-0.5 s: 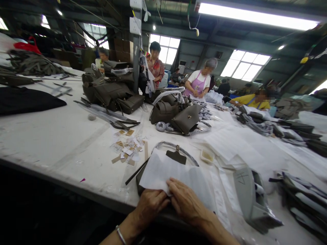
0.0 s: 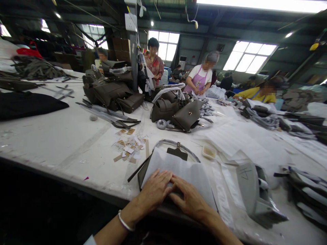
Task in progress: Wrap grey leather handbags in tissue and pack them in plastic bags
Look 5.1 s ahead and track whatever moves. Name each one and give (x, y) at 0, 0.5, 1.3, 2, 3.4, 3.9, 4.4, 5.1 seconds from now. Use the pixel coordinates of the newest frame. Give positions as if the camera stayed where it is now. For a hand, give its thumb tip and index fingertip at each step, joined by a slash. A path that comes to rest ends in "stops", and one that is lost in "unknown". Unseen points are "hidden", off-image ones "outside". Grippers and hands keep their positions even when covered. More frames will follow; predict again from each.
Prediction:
left hand: (173, 186)/(175, 176) (172, 189)/(174, 176) (178, 186)/(176, 181) (175, 189)/(174, 183) (178, 191)/(182, 182) (175, 174)/(173, 165) (178, 173)/(170, 164) (164, 162)/(167, 161)
right hand: (173, 195)/(167, 183) (175, 176)/(176, 179) (176, 182)/(176, 186) (175, 183)/(173, 183) (178, 161)/(175, 155) (176, 171)/(174, 164) (179, 161)/(180, 167) (185, 161)/(181, 167)

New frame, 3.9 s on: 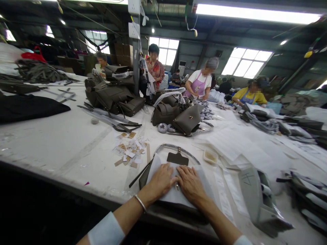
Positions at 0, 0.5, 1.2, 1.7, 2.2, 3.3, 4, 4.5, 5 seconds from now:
grey leather handbag: (176, 185) (176, 186) (176, 187) (176, 188) (176, 189) (172, 190) (171, 180) stops
translucent white tissue sheet: (178, 182) (177, 184) (177, 186) (177, 187) (177, 188) (173, 188) (162, 180) stops
left hand: (177, 179)/(175, 171) (180, 179)/(171, 169) (165, 167)/(168, 166) (169, 179)/(175, 184) unknown
right hand: (178, 176)/(175, 169) (181, 166)/(182, 172) (186, 166)/(183, 172) (175, 180)/(182, 182) (175, 180)/(180, 183) (177, 189)/(176, 196) unknown

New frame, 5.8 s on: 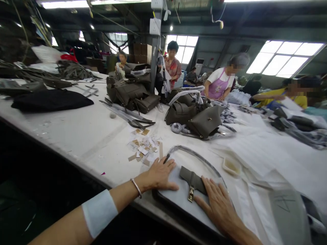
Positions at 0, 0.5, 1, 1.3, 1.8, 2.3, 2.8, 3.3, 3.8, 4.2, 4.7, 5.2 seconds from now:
grey leather handbag: (190, 192) (184, 176) (189, 189) (186, 194) (187, 196) (188, 195) (189, 193) (186, 193) (189, 196) (191, 177) (189, 163) (190, 164)
translucent white tissue sheet: (190, 192) (176, 177) (185, 193) (185, 198) (184, 198) (186, 197) (188, 196) (186, 195) (189, 199) (191, 177) (189, 164) (190, 165)
left hand: (180, 191)/(177, 165) (172, 175)/(174, 169) (180, 183)/(175, 169) (177, 178)/(175, 167) (177, 175)/(175, 169) (176, 174)/(175, 169) (177, 173)/(176, 169) (178, 176)/(174, 168) (182, 201)/(182, 176) (171, 176)/(187, 171) (172, 170)/(189, 166) (172, 171)/(188, 167)

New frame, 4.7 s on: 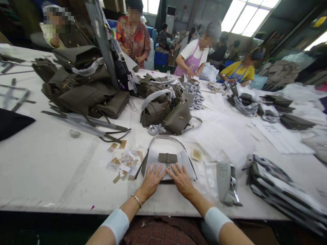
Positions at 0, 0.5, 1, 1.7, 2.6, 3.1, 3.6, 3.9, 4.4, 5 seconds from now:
white tissue sheet: hidden hidden hidden hidden hidden (215, 127) (215, 127) (215, 127) (208, 117) (223, 126)
left hand: (154, 178)/(167, 170) (155, 178)/(167, 170) (163, 189)/(171, 175) (162, 184)/(170, 176) (166, 188)/(172, 175) (171, 187)/(172, 174) (170, 184)/(171, 174) stops
right hand: (176, 177)/(167, 169) (179, 176)/(171, 171) (177, 183)/(172, 171) (170, 173)/(169, 161) (175, 168)/(171, 160) (188, 141)/(186, 136) (172, 131)/(174, 121) (196, 143)/(189, 135) (214, 129)/(209, 126) (210, 150)/(208, 150)

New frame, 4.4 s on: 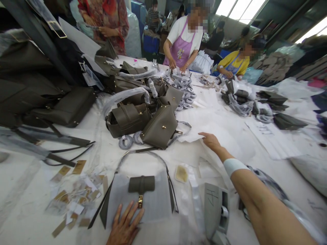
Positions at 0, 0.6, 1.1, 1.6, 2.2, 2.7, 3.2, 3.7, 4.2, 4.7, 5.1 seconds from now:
white tissue sheet: (197, 128) (216, 147) (208, 137) stops
white rectangular pad: hidden hidden (206, 164) (199, 153) (150, 203) (131, 211) (142, 207) (143, 210) (142, 209) stops
left hand: (141, 226)/(144, 212) (142, 226)/(144, 211) (142, 226)/(144, 212) (141, 226)/(144, 212) (139, 230)/(143, 216) (139, 229)/(143, 215) (134, 236)/(139, 218) (124, 238)/(134, 225) (121, 236)/(122, 235) (130, 220)/(141, 211) (139, 222)/(149, 210)
right hand: (204, 139)/(198, 135) (199, 169)/(196, 168) (209, 173)/(203, 164) (189, 156)/(191, 145) (134, 217)/(132, 196) (119, 231)/(121, 204) (136, 213)/(131, 207) (137, 216)/(133, 211) (136, 214)/(132, 211) (144, 225)/(143, 205) (144, 223)/(144, 204)

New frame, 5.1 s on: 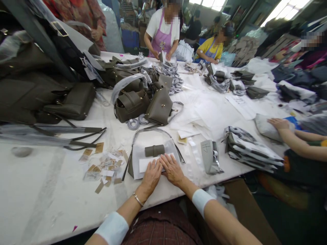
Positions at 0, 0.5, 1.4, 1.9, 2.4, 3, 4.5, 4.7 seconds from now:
long white foam strip: hidden hidden (223, 211) (214, 200) (203, 186) (172, 166) (155, 175) (150, 176)
right hand: (161, 172)/(159, 159) (163, 175)/(162, 163) (222, 204)/(220, 202) unknown

